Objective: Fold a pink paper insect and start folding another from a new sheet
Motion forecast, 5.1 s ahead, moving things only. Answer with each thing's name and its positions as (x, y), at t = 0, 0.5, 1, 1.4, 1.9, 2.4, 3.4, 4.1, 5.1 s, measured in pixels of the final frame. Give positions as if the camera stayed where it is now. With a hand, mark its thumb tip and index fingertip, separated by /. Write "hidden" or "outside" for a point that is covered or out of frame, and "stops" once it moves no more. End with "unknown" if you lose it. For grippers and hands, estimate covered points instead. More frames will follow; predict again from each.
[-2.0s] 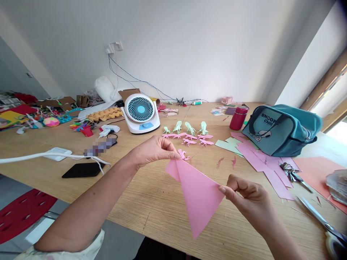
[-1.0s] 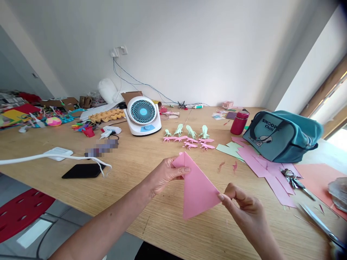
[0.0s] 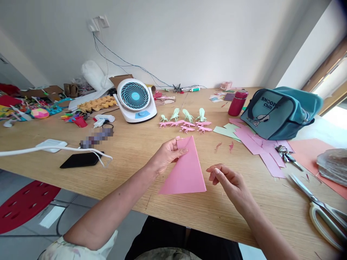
pink paper folded into a triangle: (188, 173) (189, 184) (193, 185) (194, 185) (194, 185) (194, 185) (195, 185) (178, 205) (202, 211)
left hand: (193, 150)/(189, 143) (193, 168)/(191, 152) (193, 190)/(200, 178) (195, 192)/(200, 178) (198, 193)/(202, 177) (199, 196)/(203, 176) (200, 190)/(207, 189) (196, 200)/(193, 195) (207, 195)/(209, 199)
right hand: (213, 169)/(207, 176) (211, 176)/(207, 178) (223, 219)/(213, 206) (222, 222)/(212, 207) (217, 221)/(207, 207) (216, 221)/(205, 206) (217, 224)/(206, 207) (217, 220)/(208, 208) (209, 208)/(208, 206)

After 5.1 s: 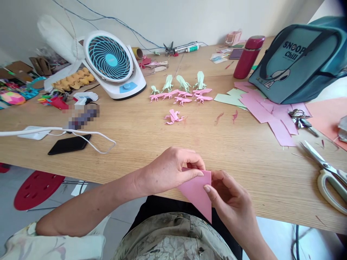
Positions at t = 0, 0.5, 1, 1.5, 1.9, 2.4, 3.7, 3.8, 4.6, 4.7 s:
pink paper folded into a triangle: (197, 189) (199, 183) (202, 185) (202, 189) (202, 191) (217, 165) (200, 163) (202, 165) (194, 170) (192, 170)
left hand: (202, 173)/(205, 177) (201, 166)/(204, 164) (204, 166)/(208, 169) (205, 169)/(209, 172) (204, 169)/(206, 175) (183, 155)/(179, 158) (199, 162)/(189, 170) (200, 164)/(190, 172) (195, 161)/(198, 162) (194, 162)/(197, 162)
right hand: (205, 185)/(204, 183) (204, 186)/(205, 187) (208, 188)/(209, 189) (210, 189)/(215, 200) (210, 189)/(215, 200) (229, 175)/(226, 174) (212, 164)/(215, 147) (215, 162)/(215, 151) (212, 167)/(210, 166) (213, 169)/(211, 166)

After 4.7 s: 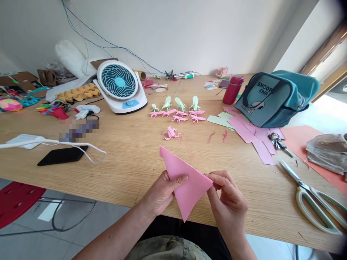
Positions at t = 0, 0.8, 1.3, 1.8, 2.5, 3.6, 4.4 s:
pink paper folded into a triangle: (188, 184) (184, 184) (182, 184) (182, 184) (181, 183) (181, 181) (193, 186)
left hand: (190, 176)/(192, 177) (192, 177)/(192, 178) (190, 175)/(193, 174) (191, 176)/(191, 172) (189, 176)/(190, 172) (179, 162)/(181, 155) (199, 190)/(203, 170)
right hand: (207, 183)/(204, 180) (209, 186)/(209, 184) (208, 190)/(205, 182) (206, 189)/(206, 185) (205, 189)/(204, 184) (208, 194)/(204, 181) (202, 213)/(195, 199)

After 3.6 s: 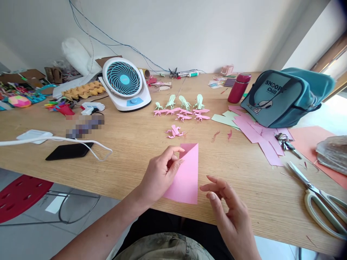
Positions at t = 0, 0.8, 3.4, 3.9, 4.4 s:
pink paper folded into a triangle: (185, 179) (197, 184) (215, 177) (205, 162) (193, 157)
left hand: (183, 160)/(186, 154) (202, 189)/(207, 169) (221, 174)/(220, 171) (214, 159)/(209, 158) (207, 153)/(202, 153)
right hand: (212, 194)/(209, 180) (206, 212)/(199, 198) (251, 205)/(242, 192) unknown

